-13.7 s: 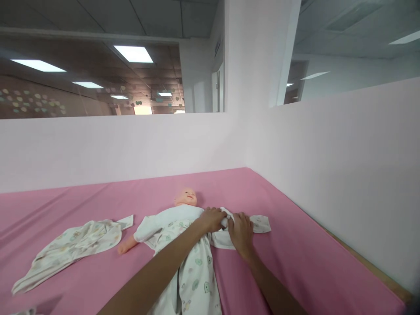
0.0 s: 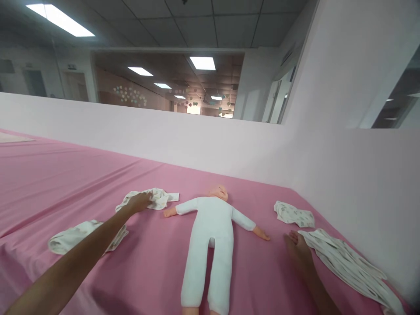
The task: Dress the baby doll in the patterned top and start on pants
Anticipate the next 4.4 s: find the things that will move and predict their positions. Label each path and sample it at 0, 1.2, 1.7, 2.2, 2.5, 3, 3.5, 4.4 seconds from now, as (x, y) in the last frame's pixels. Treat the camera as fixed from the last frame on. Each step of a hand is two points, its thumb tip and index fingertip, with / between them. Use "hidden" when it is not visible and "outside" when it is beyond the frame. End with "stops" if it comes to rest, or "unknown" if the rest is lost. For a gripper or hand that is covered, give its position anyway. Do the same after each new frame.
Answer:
white top with orange pattern: hidden (216, 239) (194, 287) (239, 283) (241, 265) (257, 287) (195, 290) outside
right hand: (286, 233)/(288, 229) (253, 229)/(252, 224) (232, 262)/(240, 203) (339, 222)/(320, 231) (356, 209)/(338, 204) (291, 194)/(279, 187) (217, 206)/(211, 179) (232, 244)/(218, 235)

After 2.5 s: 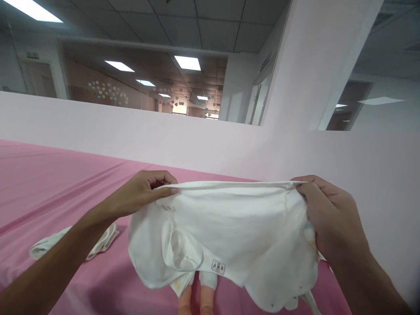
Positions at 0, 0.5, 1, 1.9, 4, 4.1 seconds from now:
white top with orange pattern: (223, 234) (234, 247) (190, 255) (192, 277) (156, 257) (159, 257)
left hand: (178, 189)/(175, 192) (216, 254)/(210, 241) (221, 228)/(222, 234) (204, 235)/(204, 232) (132, 194)/(125, 203) (136, 194)/(131, 203)
right hand: (297, 187)/(288, 185) (257, 180)/(251, 177) (204, 190)/(199, 172) (216, 221)/(206, 215) (222, 212)/(222, 223) (220, 209)/(220, 219)

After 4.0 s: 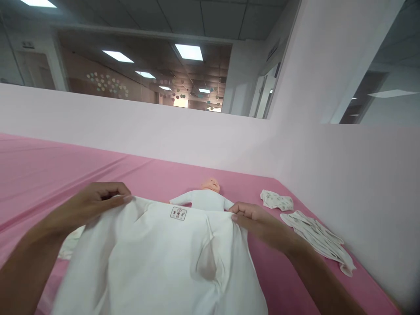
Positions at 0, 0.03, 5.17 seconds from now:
white top with orange pattern: (164, 261) (167, 259) (177, 237)
left hand: (135, 191)/(129, 201) (140, 192)/(135, 201) (196, 219)/(192, 210)

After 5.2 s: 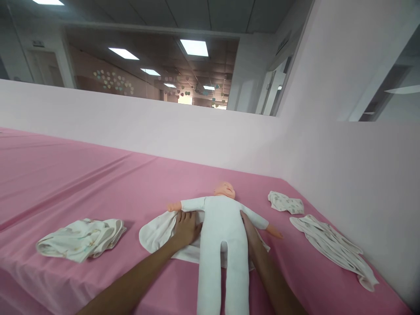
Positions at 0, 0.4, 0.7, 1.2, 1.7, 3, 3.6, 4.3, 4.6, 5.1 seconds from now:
baby doll with white body: hidden (222, 230) (222, 230) (223, 226) (223, 226) (222, 229) (222, 229) (215, 227) (212, 225) (212, 224)
white top with orange pattern: (180, 241) (184, 235) (184, 234) (182, 227) (189, 226) (193, 219) (193, 229) (248, 252) (246, 254) (242, 257)
left hand: (200, 222)/(196, 212) (181, 209)/(180, 209) (180, 205)/(179, 206) (174, 190)/(171, 192) (191, 207)/(193, 193) (155, 204)/(154, 209) (210, 196)/(211, 194) (246, 222)/(250, 212) (245, 222)/(248, 214) (247, 225)/(250, 217)

